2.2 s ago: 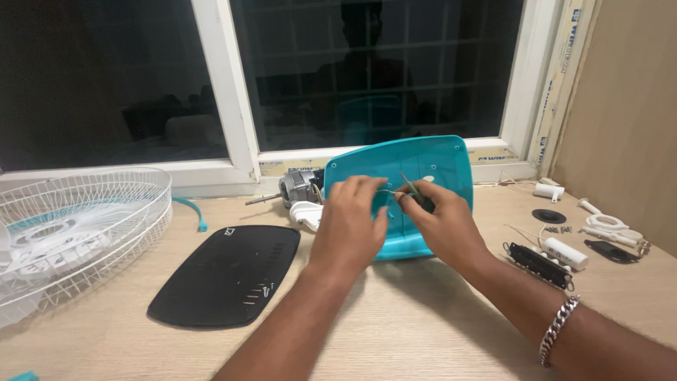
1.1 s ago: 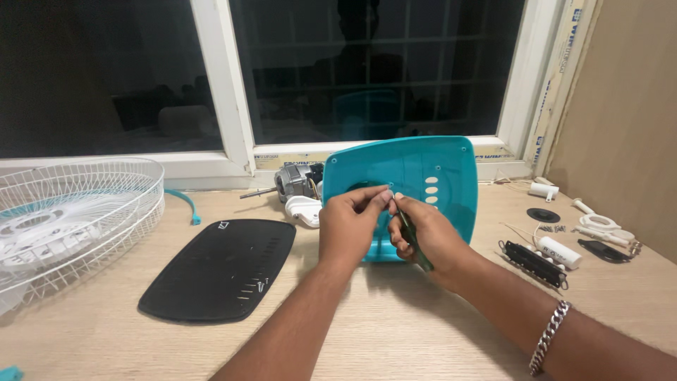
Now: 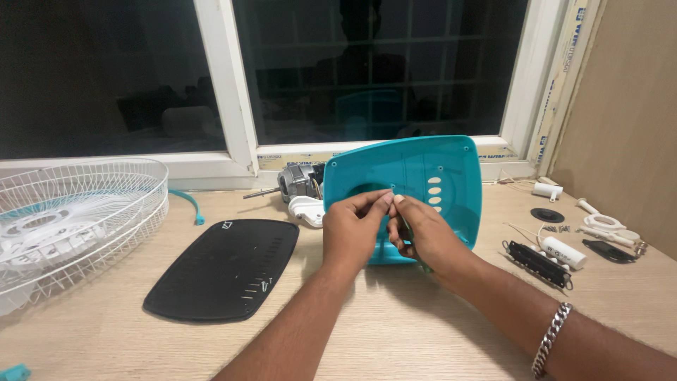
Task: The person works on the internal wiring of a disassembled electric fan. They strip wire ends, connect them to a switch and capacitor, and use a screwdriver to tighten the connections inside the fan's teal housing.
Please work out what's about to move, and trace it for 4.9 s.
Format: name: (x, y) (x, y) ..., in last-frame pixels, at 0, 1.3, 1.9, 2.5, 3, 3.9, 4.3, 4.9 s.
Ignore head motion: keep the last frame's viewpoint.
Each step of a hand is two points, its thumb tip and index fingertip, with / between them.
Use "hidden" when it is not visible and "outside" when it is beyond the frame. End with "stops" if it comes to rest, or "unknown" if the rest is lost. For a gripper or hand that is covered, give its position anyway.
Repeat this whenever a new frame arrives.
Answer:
green-handled hand tool: (406, 230) (422, 210) (411, 225) (407, 226) (406, 230) (423, 204) (430, 201) (423, 195)
bundle of thin fan wires: (392, 197) (383, 189) (393, 196) (393, 196) (393, 199) (378, 200) (382, 202) (385, 197)
left hand: (388, 196)/(389, 193) (377, 198)/(375, 181) (389, 200)/(389, 191) (389, 200)/(389, 192) (392, 202)/(391, 196) (368, 185)/(370, 187) (380, 209)/(377, 192) (382, 200)/(375, 190)
right hand: (401, 198)/(392, 217) (398, 198)/(391, 218) (406, 198)/(398, 220) (403, 201)/(398, 224) (402, 201)/(396, 228) (389, 218)/(402, 209) (397, 202)/(414, 205) (396, 193)/(415, 199)

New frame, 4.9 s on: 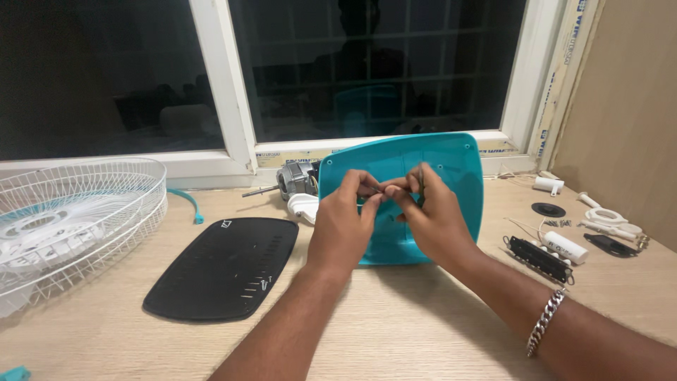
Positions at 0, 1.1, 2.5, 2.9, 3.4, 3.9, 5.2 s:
green-handled hand tool: (421, 190) (416, 197) (401, 224) (419, 187) (420, 198) (441, 185) (414, 207)
bundle of thin fan wires: (382, 193) (379, 190) (389, 196) (383, 198) (386, 198) (382, 202) (382, 207)
left hand: (380, 196)/(372, 186) (382, 184)/(380, 185) (384, 197)/(386, 195) (388, 197)/(381, 186) (383, 201)/(367, 187) (382, 203)/(369, 198) (374, 205)/(373, 189)
right hand: (394, 189)/(412, 194) (421, 169)/(410, 195) (398, 199)/(388, 222) (404, 179)/(403, 201) (396, 198)/(396, 203) (420, 171)/(415, 180) (387, 204)/(383, 203)

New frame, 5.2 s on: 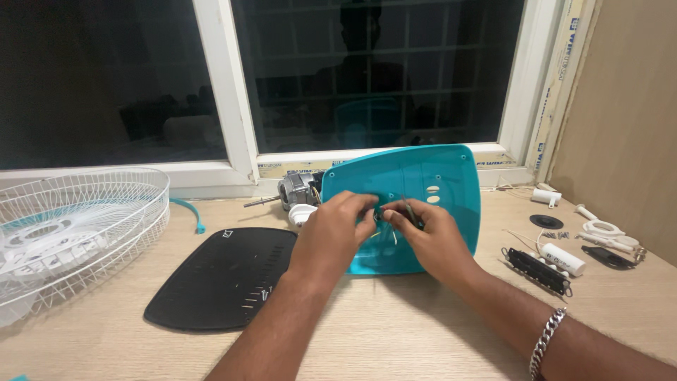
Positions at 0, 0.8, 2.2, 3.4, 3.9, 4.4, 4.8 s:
green-handled hand tool: (415, 218) (416, 217) (418, 218) (398, 204) (407, 205) (406, 212) (405, 197)
bundle of thin fan wires: (383, 218) (383, 216) (382, 216) (374, 213) (374, 207) (377, 215) (377, 209)
left hand: (375, 215)/(374, 200) (377, 212)/(375, 206) (377, 209)/(377, 205) (362, 204)/(359, 212) (363, 193)/(369, 219) (363, 205)/(367, 222) (371, 199)/(362, 201)
right hand: (388, 214)/(384, 213) (386, 214)/(383, 213) (386, 212)/(382, 208) (378, 213)/(376, 207) (383, 208)/(380, 200) (382, 216)/(376, 206) (375, 204)/(374, 205)

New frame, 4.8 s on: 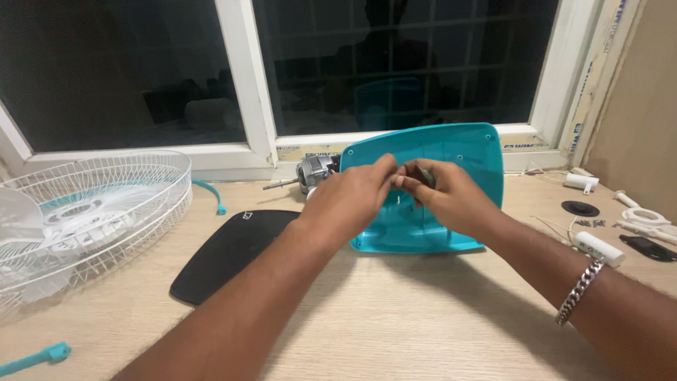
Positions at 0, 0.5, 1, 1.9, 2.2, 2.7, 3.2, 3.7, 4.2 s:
bundle of thin fan wires: (397, 188) (396, 180) (398, 190) (397, 190) (394, 191) (393, 187) (395, 190) (399, 179) (403, 173)
left hand: (390, 178)/(381, 180) (386, 185)/(389, 184) (393, 204)/(384, 198) (388, 177)/(384, 185) (385, 164)/(379, 179) (386, 182)/(395, 199) (380, 154)/(382, 191) (403, 203)/(391, 180) (399, 177)/(406, 175)
right hand: (395, 183)/(393, 185) (405, 169)/(403, 174) (405, 180)/(400, 173) (393, 187)/(386, 188) (394, 183)/(387, 188) (401, 188)/(398, 179) (398, 185)/(396, 187) (410, 170)/(412, 167) (413, 168)/(412, 169)

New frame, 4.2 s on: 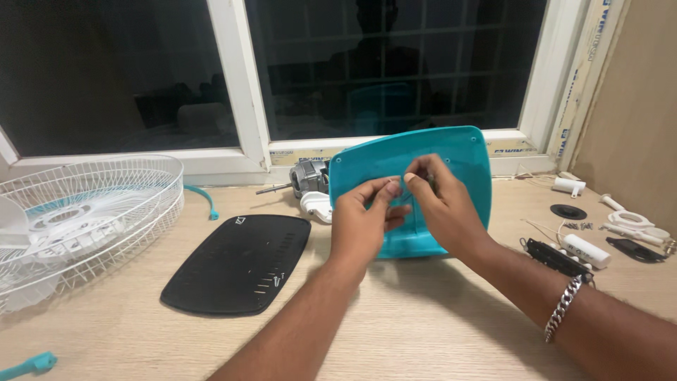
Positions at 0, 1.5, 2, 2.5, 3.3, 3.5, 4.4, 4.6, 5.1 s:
green-handled hand tool: (428, 176) (437, 178) (421, 199) (419, 207) (419, 206) (419, 206) (415, 206) (416, 205) (424, 198)
bundle of thin fan wires: (399, 181) (373, 192) (383, 196) (382, 203) stops
left hand: (395, 185)/(402, 183) (375, 191)/(368, 180) (384, 191)/(383, 192) (380, 203)/(381, 195) (377, 208)/(369, 186) (378, 207)/(376, 198) (377, 190)/(384, 209) (376, 195)/(384, 209) (381, 191)/(372, 194)
right hand: (409, 175)/(408, 176) (411, 175)/(406, 179) (386, 205)/(382, 189) (388, 207)/(387, 200) (389, 208)/(388, 201) (388, 210)/(387, 203) (394, 208)/(387, 197) (396, 207)/(390, 198) (389, 201)/(384, 199)

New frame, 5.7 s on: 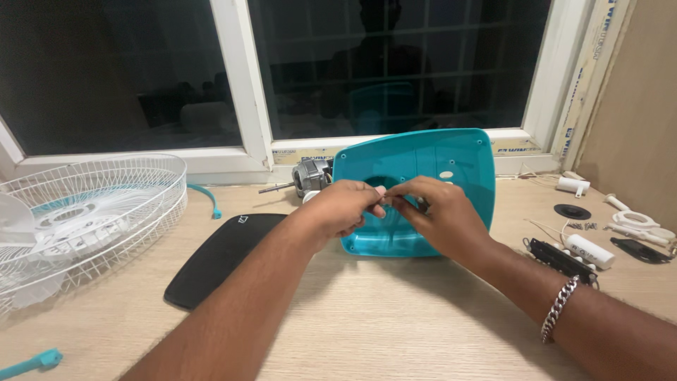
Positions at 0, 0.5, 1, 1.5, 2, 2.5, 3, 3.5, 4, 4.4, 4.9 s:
green-handled hand tool: (421, 203) (429, 185) (423, 193) (420, 196) (420, 191) (424, 182) (426, 179) (428, 180) (423, 186) (411, 204) (398, 205)
left hand: (382, 190)/(386, 207) (384, 171)/(380, 175) (379, 174)/(382, 199) (382, 184)/(387, 200) (380, 200)/(382, 196) (334, 157)/(331, 151) (350, 219)/(346, 208) (356, 213)/(350, 211) (357, 221)/(348, 189) (379, 211)/(364, 175) (350, 199)/(339, 181)
right hand: (394, 205)/(389, 195) (390, 192)/(385, 189) (394, 198)/(388, 189) (394, 201)/(387, 192) (390, 206)/(388, 206) (393, 196)/(389, 194) (392, 188)/(391, 189) (395, 183)/(391, 189) (402, 212)/(403, 200) (396, 239)/(403, 198) (386, 218)/(391, 213)

